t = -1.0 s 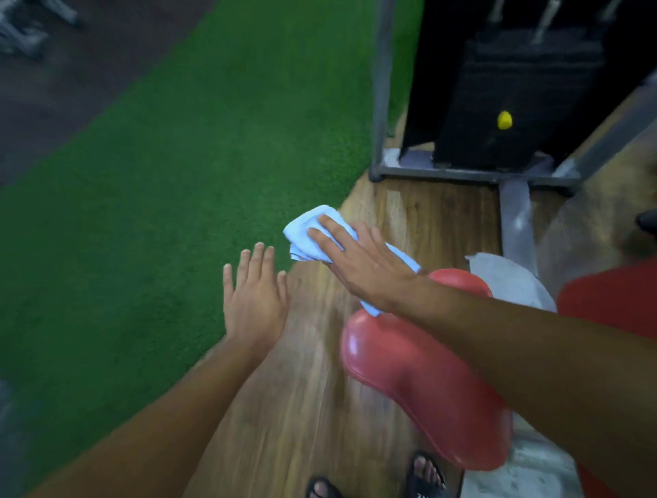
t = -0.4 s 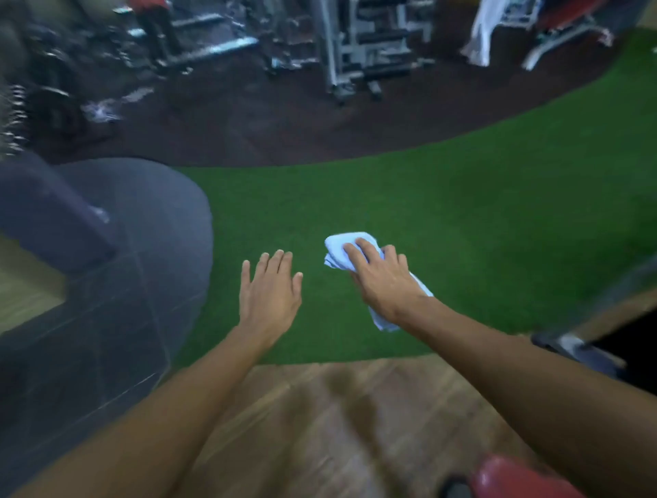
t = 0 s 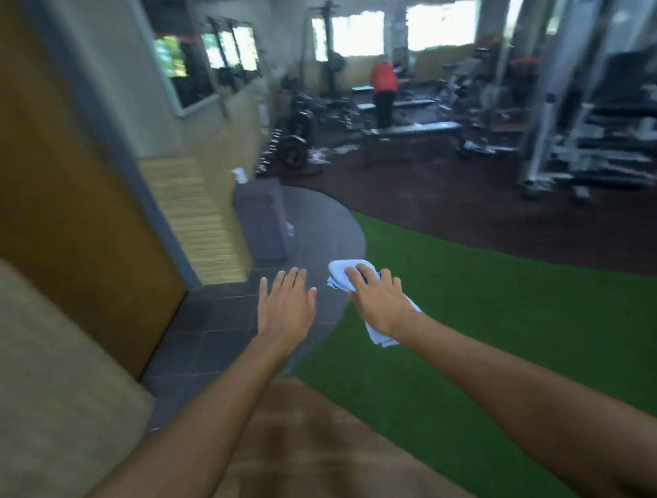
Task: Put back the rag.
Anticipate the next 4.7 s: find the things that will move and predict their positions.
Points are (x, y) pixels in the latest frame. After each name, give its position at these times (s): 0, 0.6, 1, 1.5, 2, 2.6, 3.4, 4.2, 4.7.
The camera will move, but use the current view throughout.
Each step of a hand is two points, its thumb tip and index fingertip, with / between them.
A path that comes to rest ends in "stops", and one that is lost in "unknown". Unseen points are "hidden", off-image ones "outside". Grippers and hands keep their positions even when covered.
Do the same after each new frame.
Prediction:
light blue rag: (368, 297) outside outside hidden hidden hidden hidden hidden hidden
left hand: (311, 286)/(301, 265) outside outside unknown
right hand: (355, 289)/(353, 269) outside outside unknown

